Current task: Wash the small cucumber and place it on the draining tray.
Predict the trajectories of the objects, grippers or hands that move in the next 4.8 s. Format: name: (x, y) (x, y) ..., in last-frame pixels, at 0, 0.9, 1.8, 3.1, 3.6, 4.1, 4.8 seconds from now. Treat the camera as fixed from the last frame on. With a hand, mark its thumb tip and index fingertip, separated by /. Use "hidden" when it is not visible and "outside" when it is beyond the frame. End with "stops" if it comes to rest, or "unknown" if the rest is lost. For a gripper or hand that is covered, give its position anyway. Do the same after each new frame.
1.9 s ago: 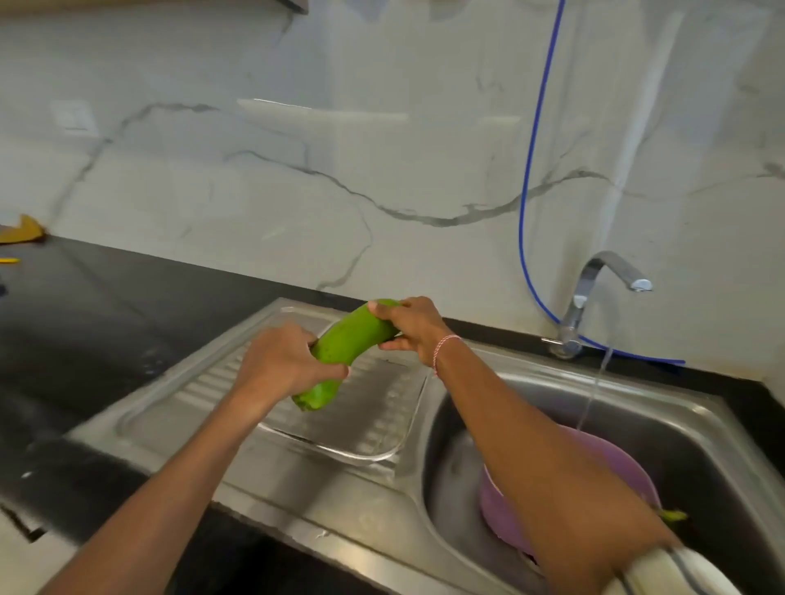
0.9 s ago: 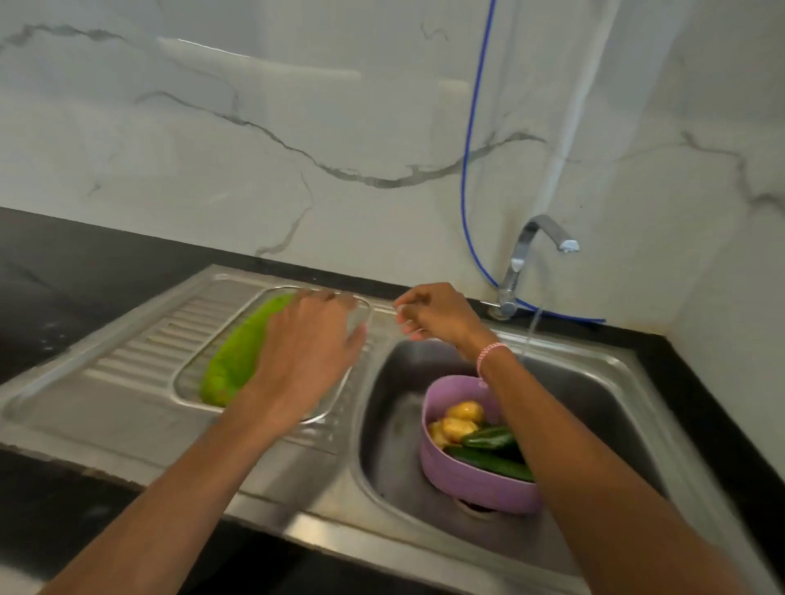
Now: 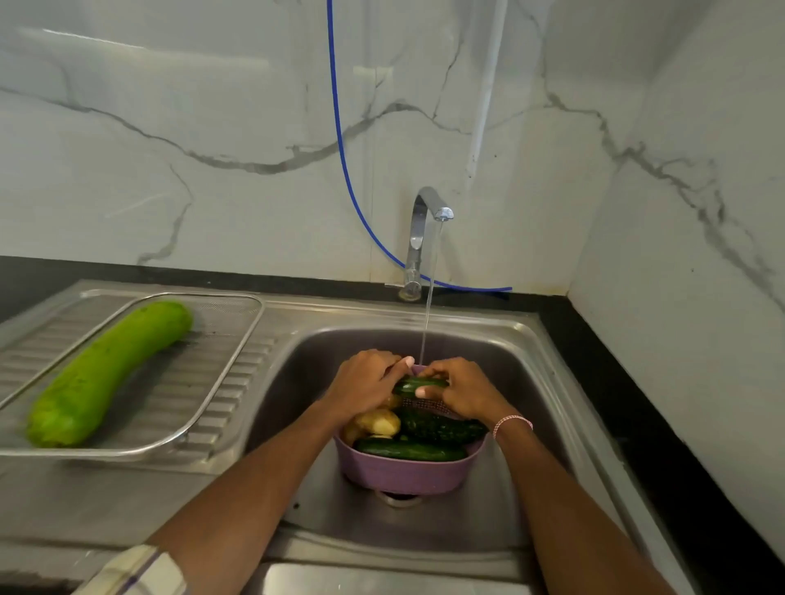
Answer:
small striped cucumber: (418, 386) (419, 350) (419, 341) (408, 342) (417, 347) (408, 345) (393, 343)
left hand: (409, 359)/(404, 376) (413, 343)/(417, 345) (398, 332)/(412, 334) (387, 331)/(401, 345) (411, 353)/(415, 339) (384, 335)/(397, 336) (382, 312)/(379, 333)
right hand: (418, 393)/(416, 378) (431, 328)/(431, 362) (405, 347)/(404, 333) (427, 338)/(412, 334) (414, 348)/(420, 340) (428, 347)/(414, 337) (391, 350)/(389, 340)

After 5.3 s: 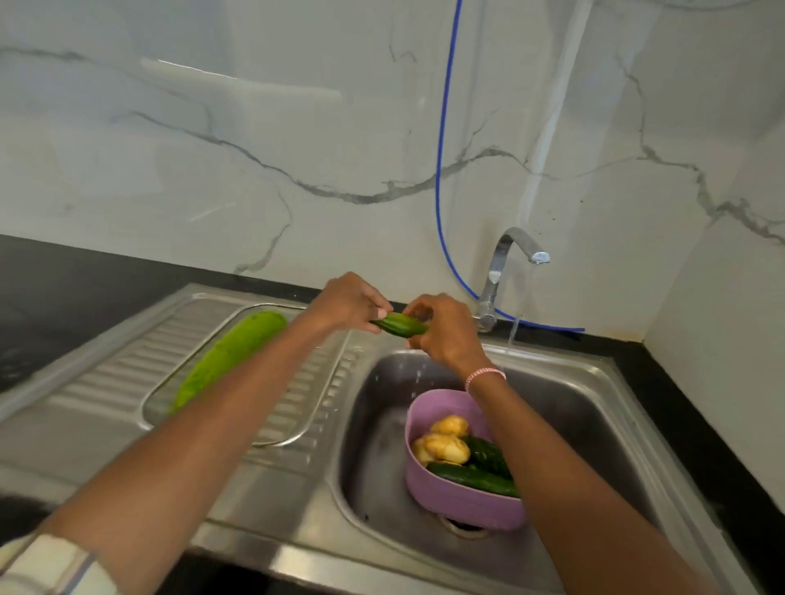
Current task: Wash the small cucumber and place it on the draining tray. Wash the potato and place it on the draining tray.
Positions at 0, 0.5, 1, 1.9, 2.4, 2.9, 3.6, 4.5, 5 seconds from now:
small striped cucumber: (401, 324) (302, 335) (295, 341) (283, 352) stops
partly peeled potato: (446, 448) (446, 448) (446, 448) (451, 431) (496, 391) (494, 396) (487, 395) (484, 391) (492, 393)
left hand: (382, 319)/(387, 313) (281, 316)/(301, 316) (363, 326)/(375, 328) (432, 421)/(442, 416) (478, 383)/(487, 404) (479, 388)/(485, 400) (470, 388)/(486, 373) (478, 399)/(480, 375) (486, 388)/(488, 375)
right hand: (404, 345)/(405, 316) (330, 330)/(326, 315) (411, 331)/(403, 328) (456, 436)/(447, 419) (490, 380)/(489, 371) (484, 378)/(487, 379) (483, 380)/(479, 387) (502, 373)/(487, 372) (506, 369)/(493, 375)

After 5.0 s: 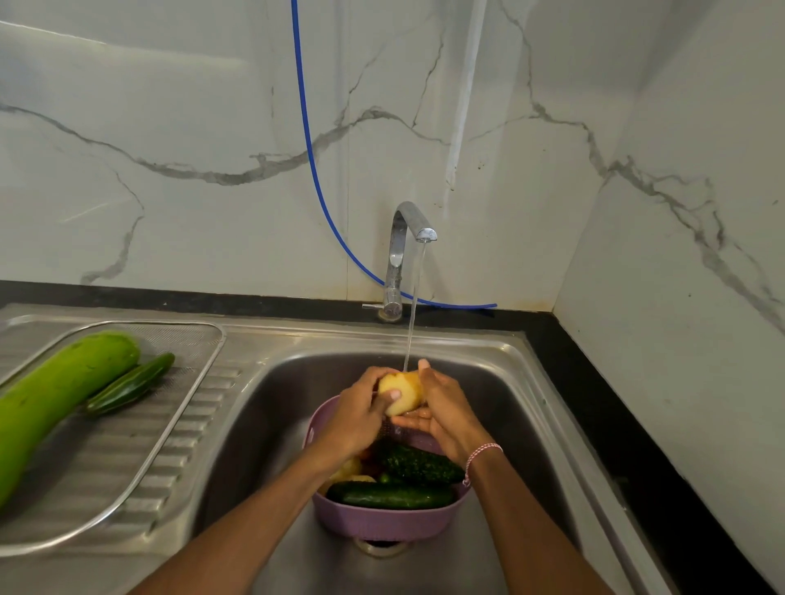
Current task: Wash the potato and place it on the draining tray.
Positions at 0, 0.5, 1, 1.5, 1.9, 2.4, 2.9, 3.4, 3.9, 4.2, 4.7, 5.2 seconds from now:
partly peeled potato: (401, 393) (391, 383) (396, 385) (390, 395) (390, 398) (398, 386) (386, 391) (373, 396) (388, 391) (373, 391) (383, 396) (390, 399)
left hand: (395, 389)/(397, 373) (394, 388)/(392, 354) (393, 385)/(397, 370) (379, 375)/(389, 380) (395, 394)/(398, 366) (380, 390)/(390, 370) (403, 403)/(394, 383) (370, 375)/(389, 399) (380, 377)/(387, 390) (367, 378)/(372, 385) (388, 396)/(380, 371) (393, 395)/(390, 372)
right hand: (415, 364)/(402, 371) (397, 372)/(394, 362) (401, 365)/(390, 365) (398, 374)/(386, 379) (398, 371)/(392, 378) (381, 392)/(387, 372) (407, 363)/(396, 387) (369, 382)/(363, 359) (393, 365)/(380, 377) (371, 407)/(368, 362) (380, 408)/(371, 372) (398, 374)/(377, 375)

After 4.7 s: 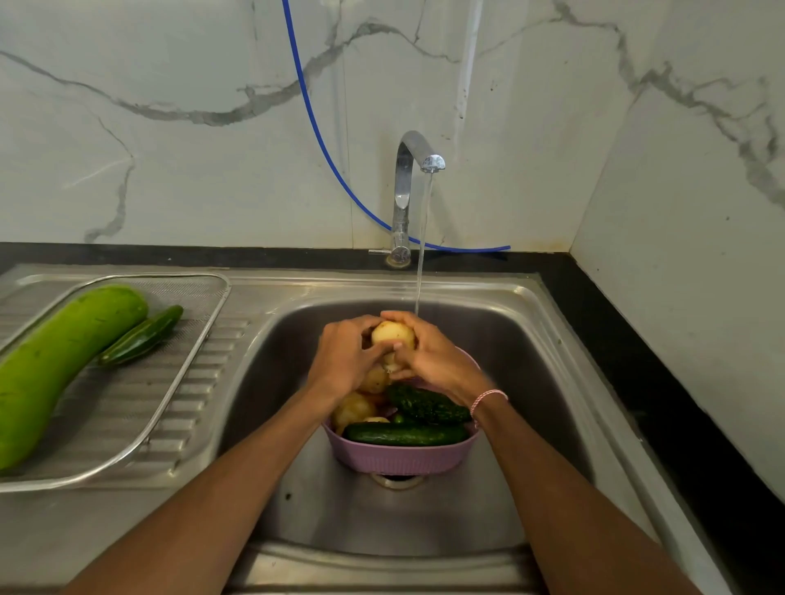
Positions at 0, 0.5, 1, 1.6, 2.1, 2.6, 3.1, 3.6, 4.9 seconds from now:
partly peeled potato: (392, 340) (400, 342) (396, 340) (377, 320) (205, 271) (177, 293) (186, 304) (193, 302) (193, 302)
small yellow potato: (374, 379) (374, 379) (374, 379) (374, 379) (374, 379) (374, 379) (374, 379) (374, 379) (410, 330)
left hand: (398, 340)/(389, 317) (403, 338)/(399, 317) (373, 323)/(383, 328) (353, 294)/(360, 328) (164, 322)/(164, 303) (147, 345)/(129, 311) (154, 317)/(135, 287) (316, 342)/(324, 348) (400, 335)/(401, 323)
right hand: (390, 352)/(380, 318) (408, 318)/(386, 320) (380, 338)/(386, 316) (362, 330)/(376, 301) (192, 280)/(212, 246) (162, 297)/(188, 269) (185, 285)/(205, 267) (373, 369)/(371, 378) (402, 329)/(396, 314)

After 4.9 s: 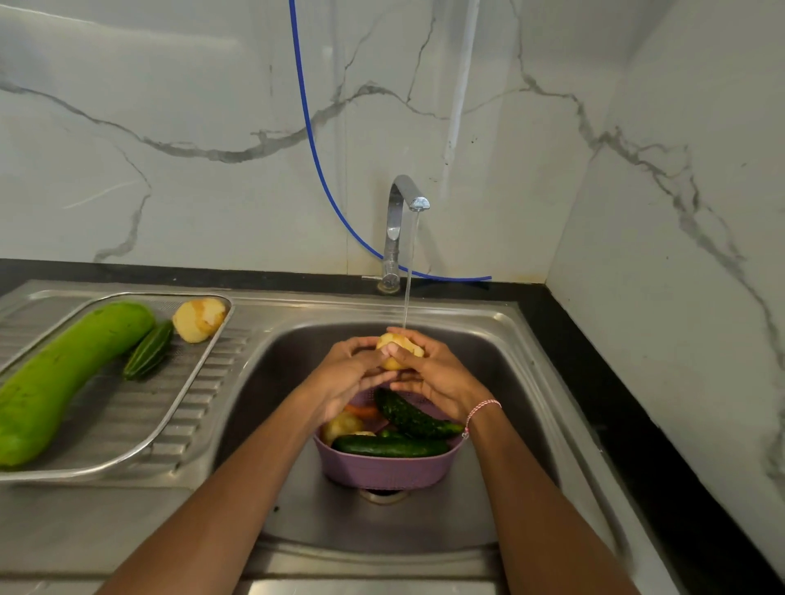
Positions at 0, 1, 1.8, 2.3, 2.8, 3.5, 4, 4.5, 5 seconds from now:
small yellow potato: (399, 351) (399, 351) (397, 346) (393, 355) (391, 352) (390, 347) (388, 344) (381, 348) (391, 357)
left hand: (388, 353)/(390, 343) (395, 351)/(395, 334) (388, 348)/(387, 335) (392, 371)/(389, 338) (392, 350)/(389, 331) (406, 366)/(402, 323) (387, 346)/(390, 330) (368, 329)/(385, 340) (375, 336)/(395, 360)
right hand: (390, 348)/(385, 335) (398, 329)/(390, 333) (397, 332)/(396, 326) (392, 334)/(387, 338) (403, 342)/(391, 330) (399, 331)/(394, 330) (392, 346)/(388, 328) (394, 340)/(388, 333) (402, 337)/(397, 345)

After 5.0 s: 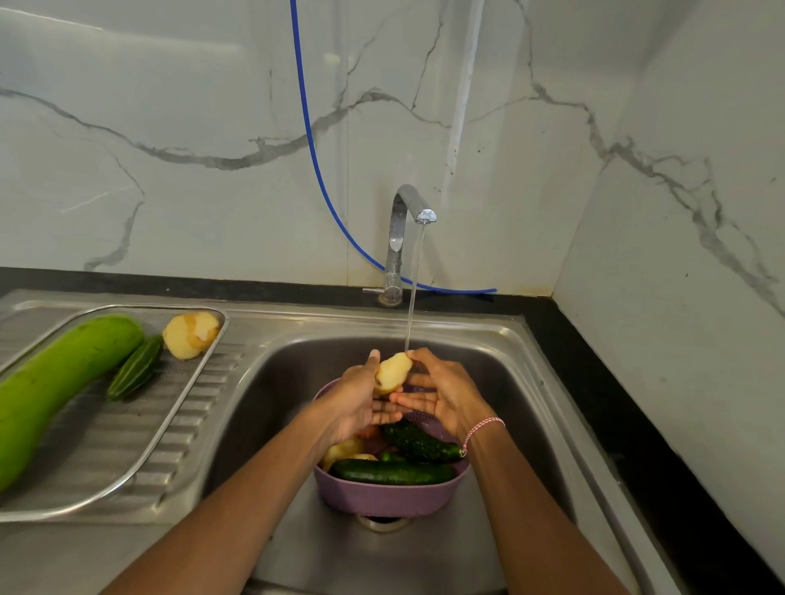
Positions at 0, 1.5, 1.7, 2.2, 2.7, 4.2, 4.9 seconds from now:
small yellow potato: (392, 373) (391, 366) (393, 362) (398, 363) (404, 366) (365, 400) (145, 316)
left hand: (377, 352)/(397, 378) (399, 363)/(399, 349) (400, 371)/(401, 346) (399, 375)/(400, 340) (404, 381)/(401, 355) (367, 376)/(358, 388) (108, 343)/(116, 350)
right hand: (405, 354)/(399, 362) (401, 356)/(394, 352) (402, 354)/(398, 347) (406, 353)/(400, 347) (384, 360)/(393, 357) (355, 421)/(368, 376) (161, 333)/(139, 292)

